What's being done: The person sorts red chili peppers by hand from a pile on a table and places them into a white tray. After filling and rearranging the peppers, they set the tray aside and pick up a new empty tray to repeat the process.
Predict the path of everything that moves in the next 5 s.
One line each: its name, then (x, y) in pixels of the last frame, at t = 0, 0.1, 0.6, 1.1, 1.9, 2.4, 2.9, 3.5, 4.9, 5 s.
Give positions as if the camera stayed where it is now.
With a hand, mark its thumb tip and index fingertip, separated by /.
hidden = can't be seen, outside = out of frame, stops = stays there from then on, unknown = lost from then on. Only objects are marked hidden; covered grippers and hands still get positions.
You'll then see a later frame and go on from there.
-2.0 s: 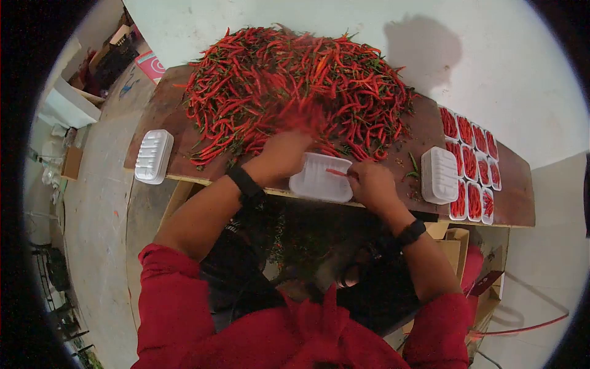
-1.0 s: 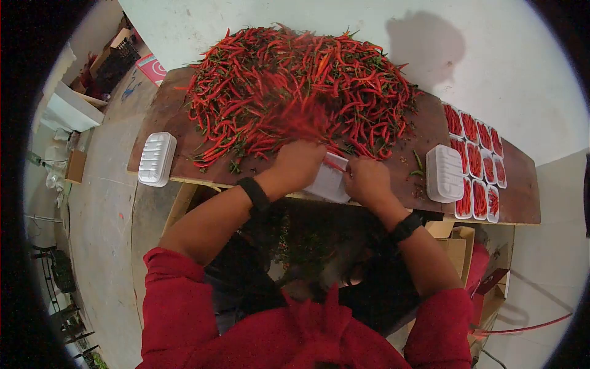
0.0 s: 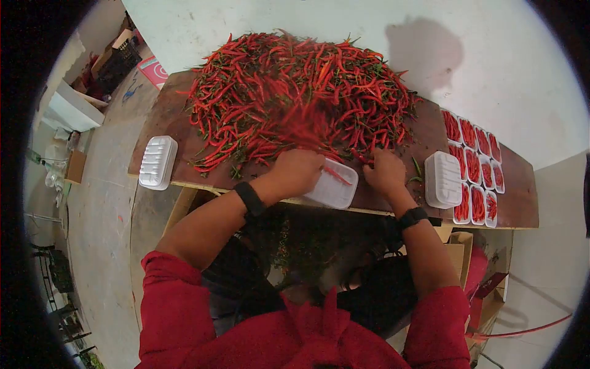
red chili pepper: (368, 160) (368, 158) (349, 162) (348, 174) (328, 169) (329, 170) (317, 169) (323, 168) hidden hidden
red chili pepper: hidden hidden hidden hidden hidden hidden hidden (377, 152) (332, 174) (331, 173)
left hand: (318, 172)/(316, 168) (318, 172)/(317, 167) (341, 165)/(341, 161) (342, 158)/(336, 150) (318, 166)/(313, 160) (319, 168)/(316, 161) (313, 163)/(310, 158) (319, 166)/(318, 161) (312, 172)/(325, 168) (314, 175)/(326, 171)
right hand: (368, 167)/(375, 158) (369, 166)/(376, 158) (349, 171)/(349, 174) (337, 179)/(339, 175) (346, 184)/(349, 178) (347, 184)/(348, 180) (361, 161)/(368, 156) (369, 154)/(372, 154) (336, 184)/(342, 178) (336, 184)/(342, 179)

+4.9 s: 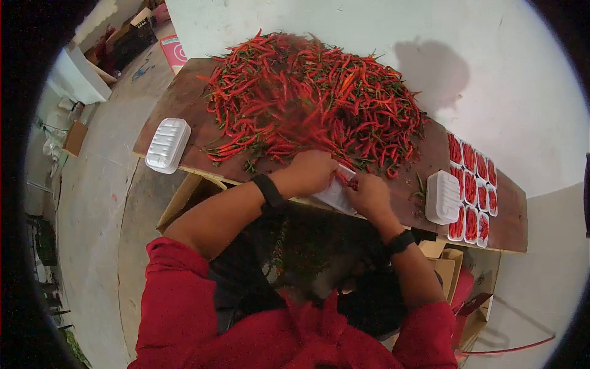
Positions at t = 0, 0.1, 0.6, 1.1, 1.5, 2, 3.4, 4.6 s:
white plastic tray: (336, 188) (338, 188) (341, 191) (343, 221) (342, 191) (337, 184) stops
red chili pepper: hidden hidden (383, 195) (361, 242) (333, 180) (335, 176) hidden hidden
red chili pepper: hidden hidden hidden hidden hidden (396, 173) (394, 171) (389, 159)
left hand: (326, 176)/(338, 173) (328, 179)/(339, 176) (325, 172)/(327, 164) (363, 237)/(370, 233) (325, 176)/(318, 164) (329, 176)/(323, 167) (331, 178)/(331, 169) (334, 180)/(330, 172)
right hand: (347, 190)/(352, 185) (346, 189)/(351, 186) (381, 173)/(374, 172) (378, 224)/(351, 204) (366, 192)/(370, 184) (345, 184)/(350, 178) (391, 178)/(399, 172) (388, 163)/(393, 161)

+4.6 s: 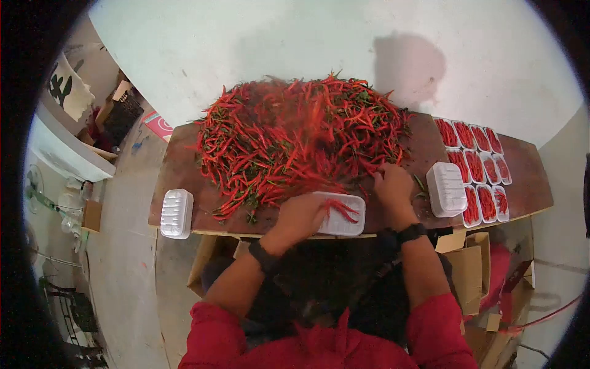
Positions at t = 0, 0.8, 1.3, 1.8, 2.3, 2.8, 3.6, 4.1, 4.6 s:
red chili pepper: (377, 172) (352, 232) (346, 231) (341, 231) (349, 225) (340, 201) (339, 202) (344, 203) (344, 203)
left hand: (326, 211)/(322, 204) (347, 238)/(347, 231) (349, 243)/(343, 239) (334, 222)/(337, 211) (341, 217)/(345, 205) (324, 207)/(324, 196) (327, 209)/(337, 196) (324, 211)/(330, 198) (324, 207)/(325, 201)
right hand: (378, 175)/(383, 171) (361, 238)/(361, 231) (363, 241)/(369, 236) (347, 236)/(347, 231) (349, 220)/(351, 211) (356, 204)/(359, 197) (351, 205)/(354, 198) (380, 174)/(381, 165) (375, 169)/(376, 162)

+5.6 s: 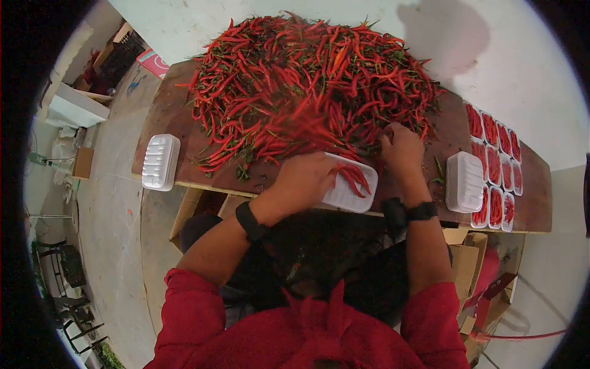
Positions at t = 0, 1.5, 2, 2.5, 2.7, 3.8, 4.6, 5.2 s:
curved red chili pepper: (386, 135) (394, 260) (350, 256) (330, 228) (334, 227) (331, 212) (346, 197) (352, 178)
left hand: (331, 176)/(338, 166) (381, 258)/(390, 256) (351, 244)/(358, 234) (330, 211)/(333, 204) (335, 208)/(338, 201) (336, 204)/(340, 193) (338, 191)/(341, 178) (336, 179)/(341, 172)
right hand: (384, 138)/(390, 131) (447, 249)/(450, 243) (385, 248)/(388, 233) (345, 220)/(346, 215) (346, 217)/(346, 211) (344, 247)/(348, 249) (347, 204)/(348, 200) (361, 194)/(363, 187)

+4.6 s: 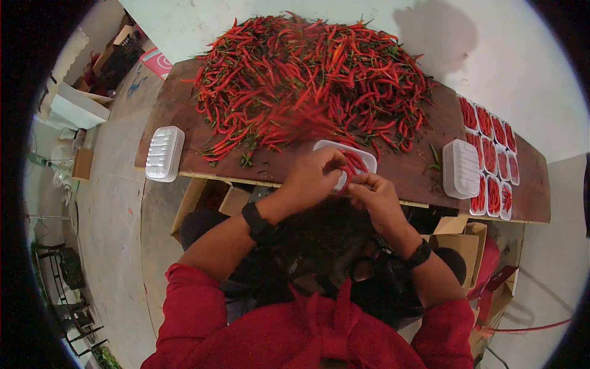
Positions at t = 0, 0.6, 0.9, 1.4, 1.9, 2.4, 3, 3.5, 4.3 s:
curved red chili pepper: (348, 181) (353, 164) (351, 164) stops
left hand: (340, 173)/(342, 162) (337, 164)/(342, 156) (338, 163)/(341, 155) (336, 163)/(341, 154) (334, 164)/(341, 155) (336, 162)/(340, 159) (301, 133)/(302, 128) (305, 141)/(310, 126) (278, 109)/(274, 104)
right hand: (349, 186)/(349, 183) (361, 178)/(363, 172) (362, 183)/(364, 173) (356, 189)/(355, 179) (355, 189)/(353, 175) (353, 191)/(350, 176) (378, 161)/(383, 151) (374, 173)/(378, 164) (372, 166)/(377, 157)

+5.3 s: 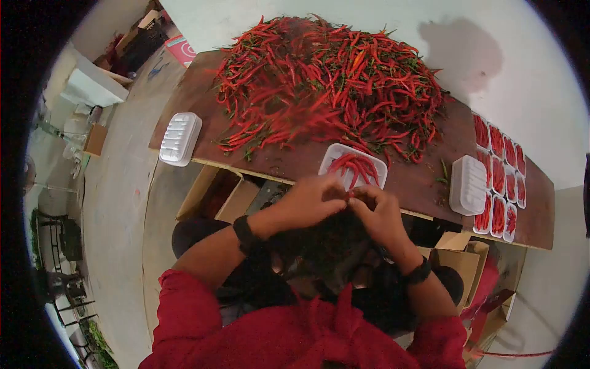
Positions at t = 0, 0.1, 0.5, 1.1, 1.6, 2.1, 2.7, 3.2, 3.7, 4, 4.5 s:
red chili pepper: (348, 196) (350, 200) (340, 208) (348, 220) (343, 206) (346, 194) (354, 186) (350, 173) (344, 162) (347, 162) (355, 165)
left hand: (342, 203)/(341, 192) (342, 211)/(341, 200) (335, 224)/(334, 213) (288, 158)/(286, 148) (338, 214)/(338, 201) (345, 191)/(346, 174) (353, 194)/(356, 178) (349, 186)/(349, 168) (341, 170)/(339, 153) (342, 164)/(339, 150) (349, 168)/(356, 154)
right hand: (350, 201)/(351, 194) (349, 206)/(350, 201) (342, 212)/(343, 209) (362, 208)/(358, 210) (347, 205)/(350, 208) (344, 211)/(347, 209) (350, 211)/(353, 206) (350, 205)/(354, 201) (354, 202)/(358, 200) (359, 203)/(362, 200) (365, 201)/(368, 199)

